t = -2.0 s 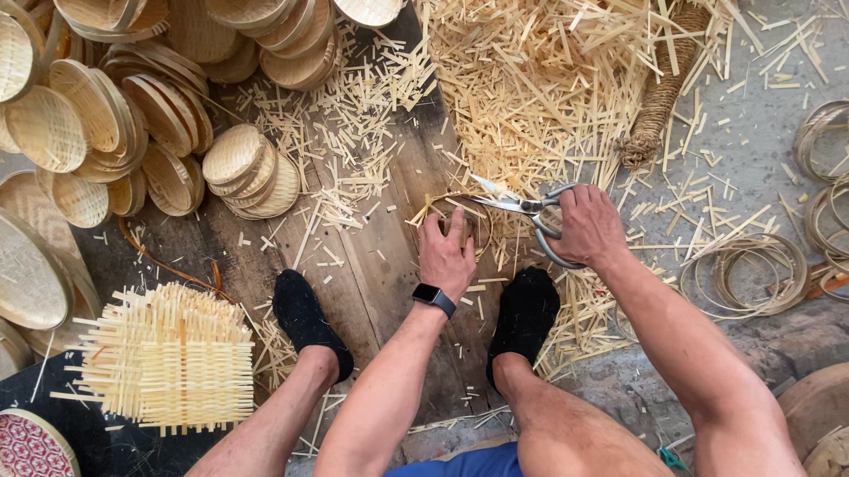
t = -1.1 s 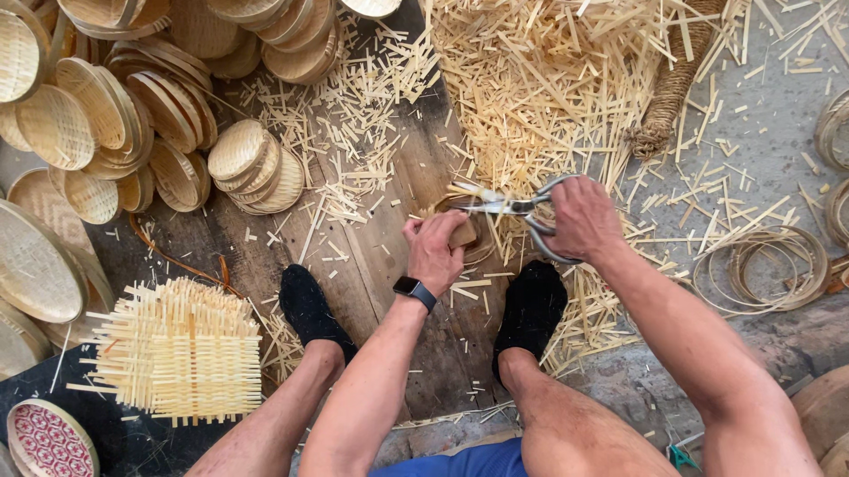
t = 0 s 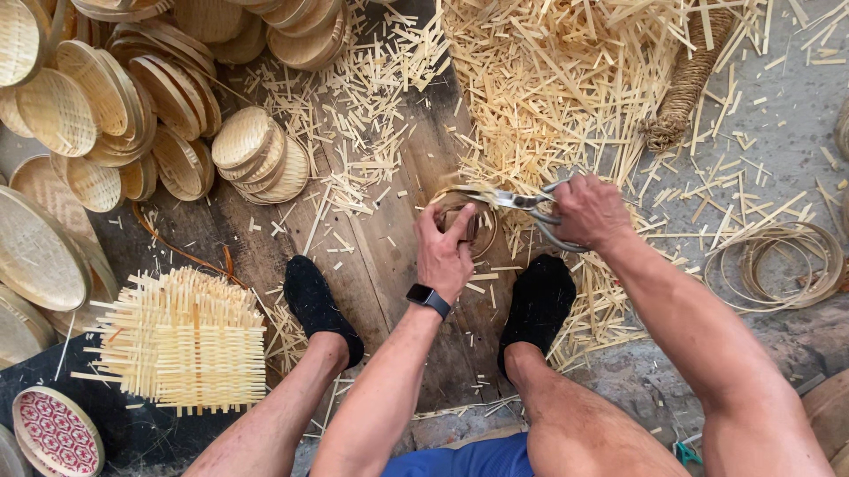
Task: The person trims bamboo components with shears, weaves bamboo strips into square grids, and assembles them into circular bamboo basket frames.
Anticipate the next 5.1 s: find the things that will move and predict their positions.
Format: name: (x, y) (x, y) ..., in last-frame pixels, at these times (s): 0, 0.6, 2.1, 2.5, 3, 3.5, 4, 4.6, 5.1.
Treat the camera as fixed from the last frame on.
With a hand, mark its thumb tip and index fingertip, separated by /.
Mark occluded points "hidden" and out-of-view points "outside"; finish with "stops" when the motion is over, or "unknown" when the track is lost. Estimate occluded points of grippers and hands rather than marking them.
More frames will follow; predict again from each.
metal shears: (531, 203) (537, 203) (597, 155) stops
round wooden mold with square knob: (463, 223) (464, 230) (471, 234) (471, 236) (473, 234) (499, 236) (451, 223) (452, 214) (458, 214)
small round woven bamboo dish: (462, 219) (462, 224) (472, 238) (472, 236) (476, 214) (259, 133) (254, 118) stops
woven bamboo mat: (208, 362) (208, 362) (208, 362) (208, 362) (208, 362) (208, 362) (208, 362) (202, 351) (189, 350)
left hand: (466, 243)/(471, 205) (464, 248)/(468, 209) (436, 234)/(445, 226) (449, 247)/(457, 249) (454, 224)/(455, 211) (169, 167)/(192, 153) (432, 224)/(438, 222) (181, 336)/(114, 370) (175, 330)/(163, 338)
right hand: (550, 210)/(574, 200) (559, 207)/(578, 194) (500, 231)/(504, 235) (498, 234)/(504, 238) (472, 241)/(486, 241) (522, 227)/(518, 236) (487, 216)/(464, 218) (479, 230)/(477, 233) (485, 230)/(484, 235)

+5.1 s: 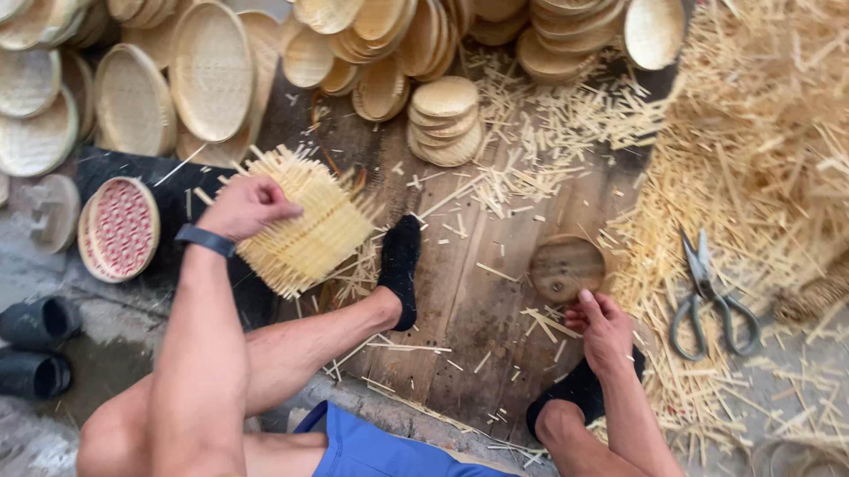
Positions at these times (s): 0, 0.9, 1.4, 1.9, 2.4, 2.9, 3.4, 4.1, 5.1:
woven bamboo mat: (305, 232) (572, 264) (587, 254) stops
thin bamboo ring: hidden hidden hidden outside (682, 337) (595, 358) (604, 262) (593, 295) (571, 247)
left hand: (301, 209)/(286, 209) (534, 255)/(521, 230) (508, 235)/(492, 211) (527, 221)/(518, 201) (656, 283)/(660, 293) (610, 247)/(587, 295) (570, 198)/(586, 221) (580, 223)/(558, 243) (543, 224)/(540, 215)
right hand: (585, 294)/(578, 298) (600, 288)/(609, 284) (822, 424)/outside outside (726, 339)/(771, 328) (615, 310)/(613, 294) (681, 281)/(649, 275) (657, 254)/(639, 295) (614, 260)/(614, 257)

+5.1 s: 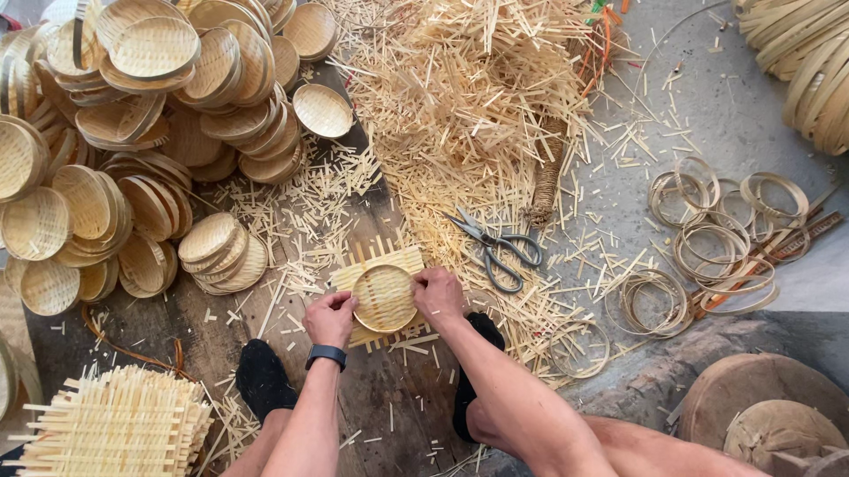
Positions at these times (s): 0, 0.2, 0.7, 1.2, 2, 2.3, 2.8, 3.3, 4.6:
thin bamboo ring: (385, 298) (384, 297) (387, 296) (387, 285) (390, 295) (396, 302) (400, 307) (394, 301) hidden
left hand: (354, 297)/(346, 293) (354, 299)/(346, 294) (356, 298)/(347, 292) (356, 287)/(348, 282) (361, 295)/(354, 291) (376, 275)/(375, 265) (388, 274)/(387, 271) (388, 266)/(385, 266) (398, 317)/(404, 314)
right hand: (417, 284)/(416, 283) (417, 284)/(416, 286) (418, 285)/(417, 282) (417, 273)/(418, 269) (420, 279)/(423, 273) (396, 322)/(399, 342) (397, 337)/(396, 353) (394, 329)/(404, 347) (572, 246)/(583, 241)

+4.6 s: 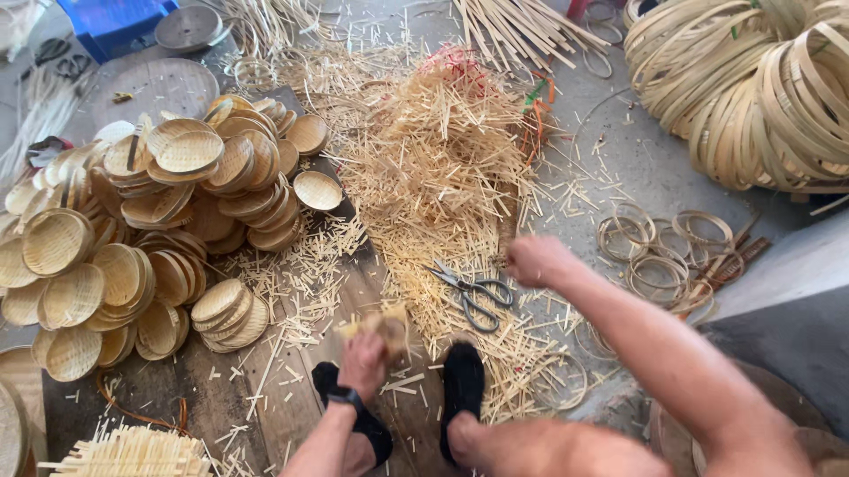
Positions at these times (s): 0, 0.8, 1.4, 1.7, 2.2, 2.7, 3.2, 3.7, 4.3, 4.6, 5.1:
metal shears: (470, 291) (471, 303) (453, 319) (443, 319) (446, 310) (444, 307) (440, 297) (438, 297) (424, 293) (448, 294) (486, 282)
round wooden mold with square knob: (386, 333) (375, 323) (385, 315) (386, 320) (391, 320) (388, 321) (388, 314) (391, 316) (390, 317) (393, 317) (401, 341)
woven bamboo mat: (374, 334) (375, 312) (383, 306) (383, 311) (387, 311) (385, 310) (384, 302) (386, 304) (386, 305) (390, 305) (401, 330)
left hand: (380, 349)/(384, 345) (383, 334)/(363, 308) (395, 326)/(377, 303) (397, 329)/(379, 311) (400, 338)/(383, 311) (393, 333)/(385, 307) (400, 322)/(373, 307) (400, 329)/(387, 306) (404, 332)/(397, 307) (400, 336)/(400, 310) (382, 323)/(361, 315)
right hand: (512, 269)/(522, 265) (478, 324)/(489, 320) (452, 335)/(467, 315) (450, 330)/(469, 324) (461, 317)/(476, 309) (462, 311)/(474, 304) (453, 307)/(467, 296) (451, 315)/(466, 294) (442, 309)/(451, 292) (471, 298)/(478, 298) (442, 315)/(454, 306)

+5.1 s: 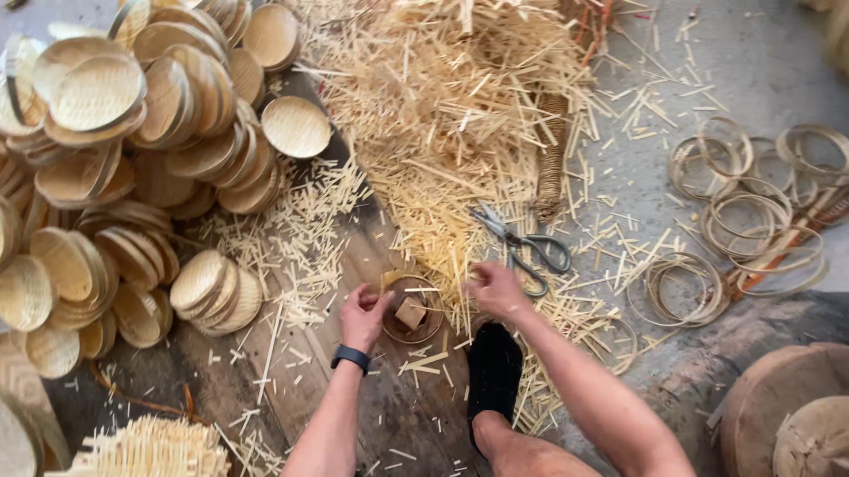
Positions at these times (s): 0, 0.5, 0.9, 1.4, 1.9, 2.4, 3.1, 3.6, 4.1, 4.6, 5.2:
metal shears: (519, 245) (519, 245) (519, 245) (513, 262) (475, 292) (459, 284) (443, 281) (455, 282) (492, 262) stops
round wooden mold with square knob: (411, 313) (405, 324) (406, 322) (409, 314) (393, 305) (394, 304) (398, 308) (402, 313) (409, 313) (412, 322) (412, 322)
woven bamboo mat: (411, 306) (402, 322) (402, 318) (404, 309) (392, 299) (394, 300) (398, 306) (402, 310) (411, 310) (415, 315) (419, 320)
left hand: (388, 295)/(363, 282) (390, 311)/(382, 303) (388, 303)/(376, 290) (409, 330)/(402, 297) (412, 311)/(390, 286) (405, 315)/(394, 287) (403, 320)/(403, 294) (399, 327)/(409, 312) (421, 322)/(414, 297) (389, 300)/(380, 293) (392, 307)/(385, 302)
right hand: (460, 287)/(473, 268) (428, 303)/(430, 301) (431, 301)/(433, 297) (531, 297)/(539, 277) (474, 308)/(500, 285) (476, 290)/(490, 281) (463, 286)/(477, 276) (478, 282)/(488, 279) (496, 282)/(520, 264) (434, 300)/(436, 296) (433, 302)/(437, 302)

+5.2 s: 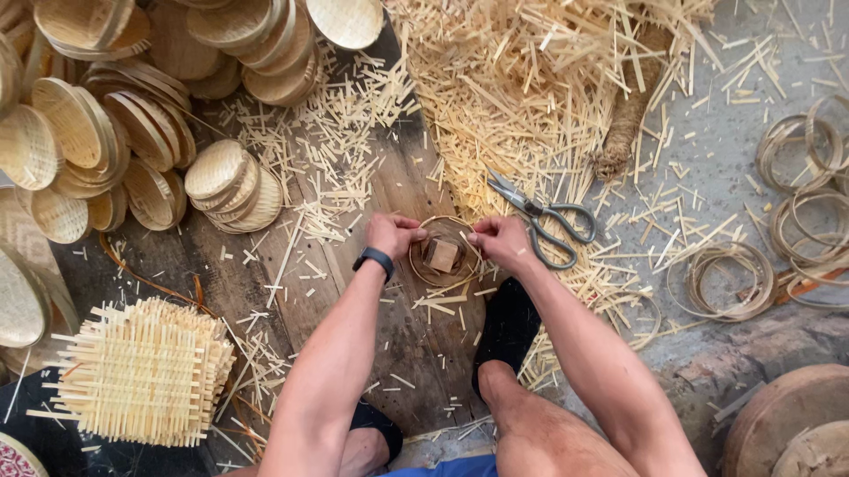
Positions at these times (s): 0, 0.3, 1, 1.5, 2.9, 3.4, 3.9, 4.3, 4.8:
round wooden mold with square knob: (443, 254) (444, 259) (442, 273) (439, 277) (414, 254) (418, 253) hidden hidden hidden
woven bamboo mat: (444, 252) (445, 263) (442, 257) (437, 260) (222, 169) stops
woven bamboo mat: (142, 375) (142, 375) (142, 375) (142, 375) (29, 468) outside (408, 276) (400, 275) (430, 259)
left hand: (425, 232)/(418, 225) (415, 260)/(422, 256) (419, 257)/(428, 246) (407, 256)/(413, 249) (214, 383)/(106, 378) (12, 420)/outside (425, 331)/(436, 307) (382, 278)/(374, 267) (388, 270)/(379, 259)
right hand: (470, 237)/(474, 237) (475, 257)/(478, 257) (435, 283)/(451, 259) (454, 266)/(452, 269) (446, 264)/(444, 269) (456, 261)/(455, 266) (450, 267)/(451, 251) (441, 262)/(446, 245) (452, 250)/(472, 233)

